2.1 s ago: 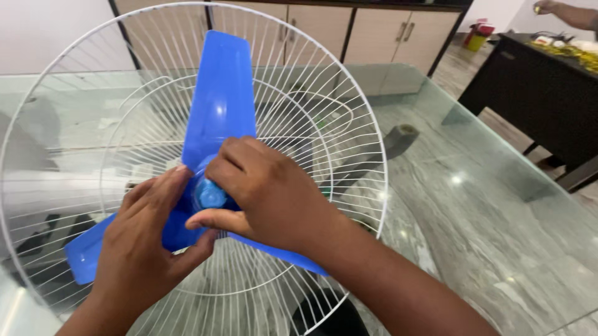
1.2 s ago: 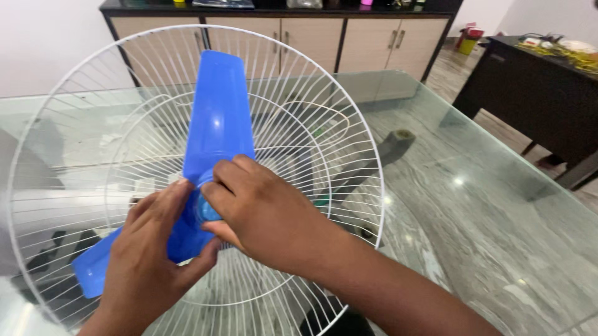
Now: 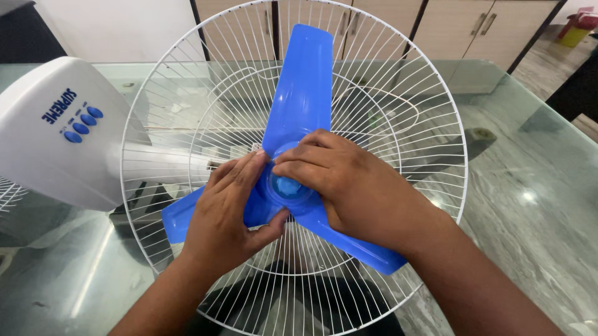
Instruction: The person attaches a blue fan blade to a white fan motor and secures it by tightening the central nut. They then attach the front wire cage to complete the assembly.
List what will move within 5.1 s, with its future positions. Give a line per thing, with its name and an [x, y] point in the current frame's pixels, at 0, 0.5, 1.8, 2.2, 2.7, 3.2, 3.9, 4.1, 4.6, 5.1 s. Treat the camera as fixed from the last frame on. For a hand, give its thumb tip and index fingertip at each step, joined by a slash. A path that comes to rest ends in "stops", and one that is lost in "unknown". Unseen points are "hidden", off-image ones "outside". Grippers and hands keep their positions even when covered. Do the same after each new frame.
right hand: [300, 200]/[278, 172] [292, 204]/[286, 173] [281, 207]/[289, 168] [279, 207]/[294, 163] [278, 204]/[290, 159] [289, 208]/[271, 178] [288, 204]/[289, 171] [288, 205]/[286, 171] [279, 210]/[288, 164] [325, 255]/[331, 240]

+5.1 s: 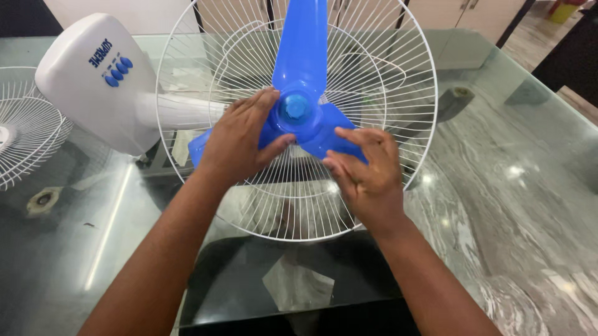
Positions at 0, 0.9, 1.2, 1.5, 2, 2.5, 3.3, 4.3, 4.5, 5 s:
blue three-wing fan blade: [296, 111] [298, 109] [305, 99] [303, 102] [296, 112] [303, 103] [304, 95] [299, 93] [299, 101] [295, 99]
light blue blade lock nut: [296, 106] [304, 108] [308, 97] [309, 100] [298, 96] stops
left hand: [291, 138]/[273, 91] [300, 123]/[293, 98] [310, 75]/[280, 109] [307, 110]/[282, 90] [190, 70]/[182, 82] [113, 95]/[114, 101] [178, 114]/[212, 122] [159, 112]/[209, 111] [160, 112]/[206, 112] [162, 108]/[213, 110]
right hand: [325, 162]/[329, 152] [403, 143]/[429, 126] [393, 137]/[401, 124] [390, 140]/[391, 137] [394, 149]/[417, 136] [408, 144]/[431, 128] [424, 143]/[417, 130] [306, 167]/[355, 97] [346, 153]/[353, 99] [313, 125]/[321, 97]

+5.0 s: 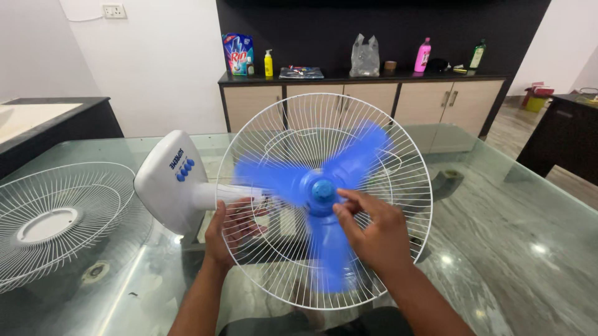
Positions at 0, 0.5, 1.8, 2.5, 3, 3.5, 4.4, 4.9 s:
left hand: [216, 200]/[250, 199] [223, 202]/[252, 203] [243, 204]/[252, 203] [247, 211]/[254, 203] [250, 213]/[256, 204] stops
right hand: [335, 209]/[340, 189] [320, 203]/[328, 181] [314, 194]/[337, 175] [334, 196]/[354, 168] [334, 191]/[354, 172] [321, 194]/[353, 172] [340, 186]/[355, 171] [328, 193]/[357, 175]

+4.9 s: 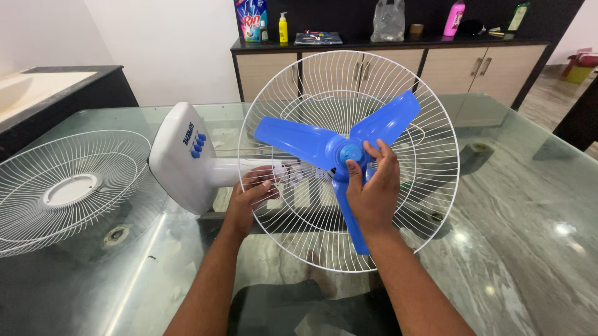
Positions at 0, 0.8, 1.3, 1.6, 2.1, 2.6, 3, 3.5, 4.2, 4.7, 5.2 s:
blue three-wing fan blade: [349, 158] [353, 157] [359, 156] stops
light blue blade lock nut: [351, 155] [356, 154] [363, 152] stops
left hand: [266, 183]/[272, 170] [270, 189]/[276, 166] [255, 189]/[282, 167] [257, 196]/[289, 171] [274, 199]/[292, 178] [274, 199]/[294, 182] [275, 200]/[293, 183] stops
right hand: [347, 160]/[379, 141] [369, 160]/[385, 144] [356, 161]/[390, 143] [358, 160]/[390, 144] [357, 156]/[392, 144] [370, 166]/[382, 145] [355, 157]/[378, 153] [359, 159]/[375, 149] [355, 165]/[372, 140] [350, 169]/[374, 147] [360, 184]/[377, 150]

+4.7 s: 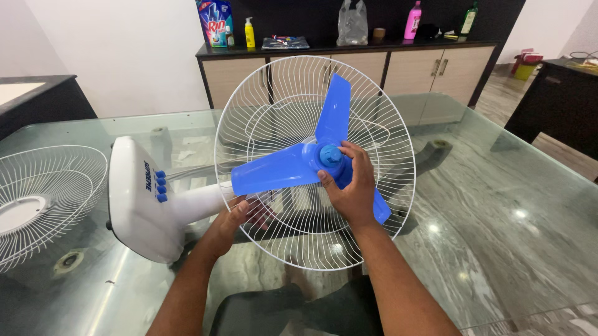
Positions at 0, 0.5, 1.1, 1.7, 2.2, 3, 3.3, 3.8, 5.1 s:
left hand: [245, 203]/[266, 196] [247, 205]/[266, 192] [246, 201]/[263, 183] stops
right hand: [318, 171]/[340, 150] [330, 185]/[343, 152] [321, 181]/[344, 151] stops

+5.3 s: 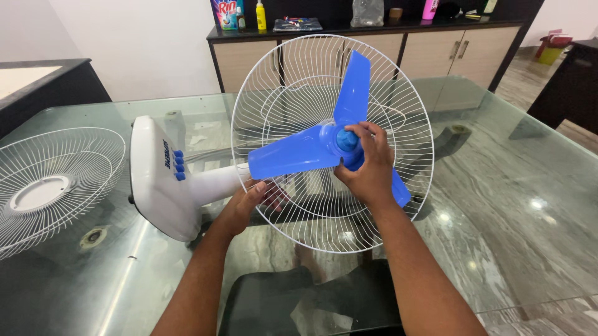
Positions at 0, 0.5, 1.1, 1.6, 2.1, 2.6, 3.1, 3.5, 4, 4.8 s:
white table fan with rear wire guard: [292, 162] [291, 165] [292, 162] [293, 165] [294, 165] [293, 163] [293, 161] [294, 161] [291, 164] [296, 148]
left hand: [262, 184]/[279, 179] [263, 185]/[277, 169] [265, 187]/[279, 169] [265, 190]/[281, 170] [267, 190]/[282, 170] [269, 190]/[283, 171] [269, 190]/[283, 172] [269, 191]/[279, 172] [265, 191]/[280, 172] [320, 121]/[324, 100]
right hand: [334, 165]/[350, 128] [338, 141]/[348, 130] [341, 141]/[347, 128] [340, 145]/[355, 129] [337, 144]/[354, 130] [337, 142]/[358, 130] [339, 144]/[359, 132] [348, 147]/[346, 130] [345, 149]/[339, 139] [345, 136]/[361, 129]

